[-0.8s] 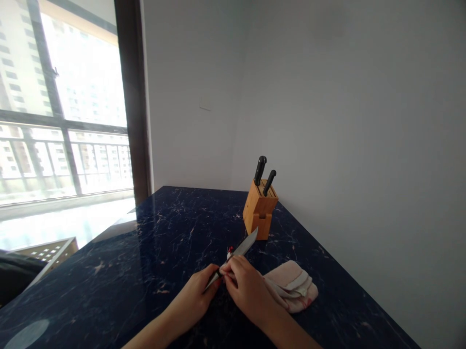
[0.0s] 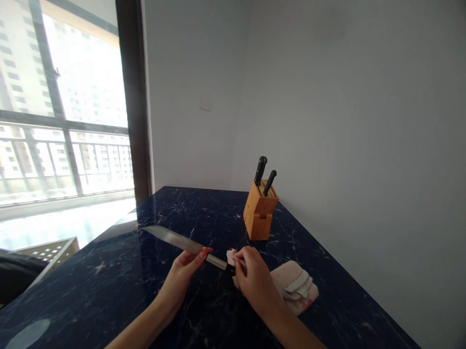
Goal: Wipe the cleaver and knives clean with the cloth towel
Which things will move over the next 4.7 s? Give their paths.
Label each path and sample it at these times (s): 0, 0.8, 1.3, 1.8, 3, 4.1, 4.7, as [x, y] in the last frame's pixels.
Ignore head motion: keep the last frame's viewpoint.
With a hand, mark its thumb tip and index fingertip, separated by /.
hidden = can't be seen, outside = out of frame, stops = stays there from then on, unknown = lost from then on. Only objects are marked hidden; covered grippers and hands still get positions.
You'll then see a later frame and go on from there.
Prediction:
large knife with black and steel handle: [195, 248] [202, 261] [202, 261] [193, 253] [203, 248] [203, 255] [185, 236]
left hand: [207, 252]/[210, 249] [216, 258]/[224, 273] [219, 260]/[224, 275] [205, 248]/[212, 261] [196, 245]/[198, 243] [209, 254]/[206, 253] [181, 235]/[179, 235]
right hand: [241, 262]/[236, 263] [231, 269]/[225, 269] [235, 273]/[226, 271] [243, 267]/[237, 254] [238, 254]/[231, 258] [230, 269]/[223, 266] [223, 270]/[227, 249]

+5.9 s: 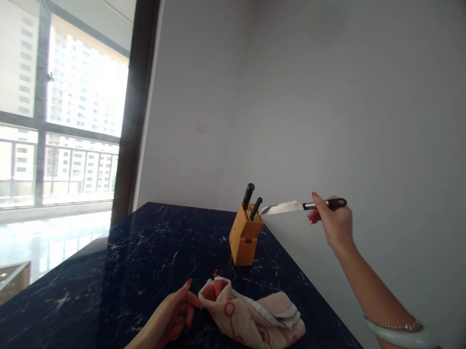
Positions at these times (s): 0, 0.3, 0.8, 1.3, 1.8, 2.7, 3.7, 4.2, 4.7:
large knife with black and steel handle: [300, 207] [294, 208] [265, 212] stops
pink patterned cloth towel: [252, 313] [252, 313] [252, 313] [252, 313] [240, 314] [225, 290] [225, 293] [224, 299] [223, 299]
left hand: [192, 278]/[200, 306] [195, 279]/[202, 308] [195, 281]/[202, 310] [202, 289]/[198, 310] [198, 294]/[197, 296] [180, 290]/[191, 274] [190, 288]/[193, 274] [189, 292]/[194, 281] [188, 291]/[190, 294]
right hand: [315, 196]/[318, 208] [304, 194]/[308, 210] [265, 199]/[267, 205] [242, 267]/[241, 273] [245, 328]/[246, 308] [231, 289]/[229, 286] [215, 312]/[208, 297] [242, 298]/[242, 289] [249, 290]/[243, 289]

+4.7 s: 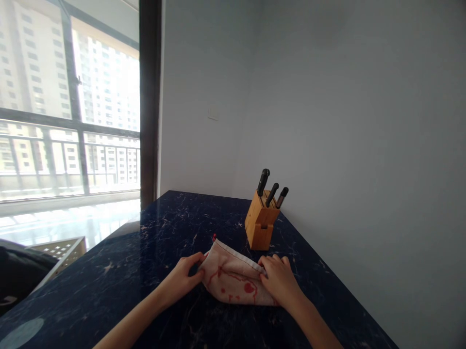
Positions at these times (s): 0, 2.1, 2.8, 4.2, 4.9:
pink patterned cloth towel: [237, 278] [233, 284] [231, 289] [228, 298] [230, 296]
right hand: [264, 272]/[259, 270] [247, 280]/[240, 277] [245, 284]/[235, 274] [271, 246]/[271, 254] [275, 281]/[282, 281]

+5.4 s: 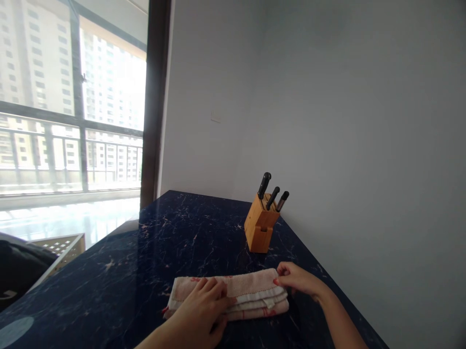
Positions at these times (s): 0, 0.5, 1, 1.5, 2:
pink patterned cloth towel: [232, 296] [237, 292] [217, 296] [205, 297] [203, 294]
left hand: [224, 320]/[241, 304] [240, 340]/[245, 304] [194, 260]/[189, 274] [181, 266]/[179, 280] [187, 254]/[185, 259]
right hand: [277, 281]/[278, 278] [274, 263]/[278, 258] [227, 256]/[228, 246] [182, 277]/[188, 256] [222, 267]/[233, 275]

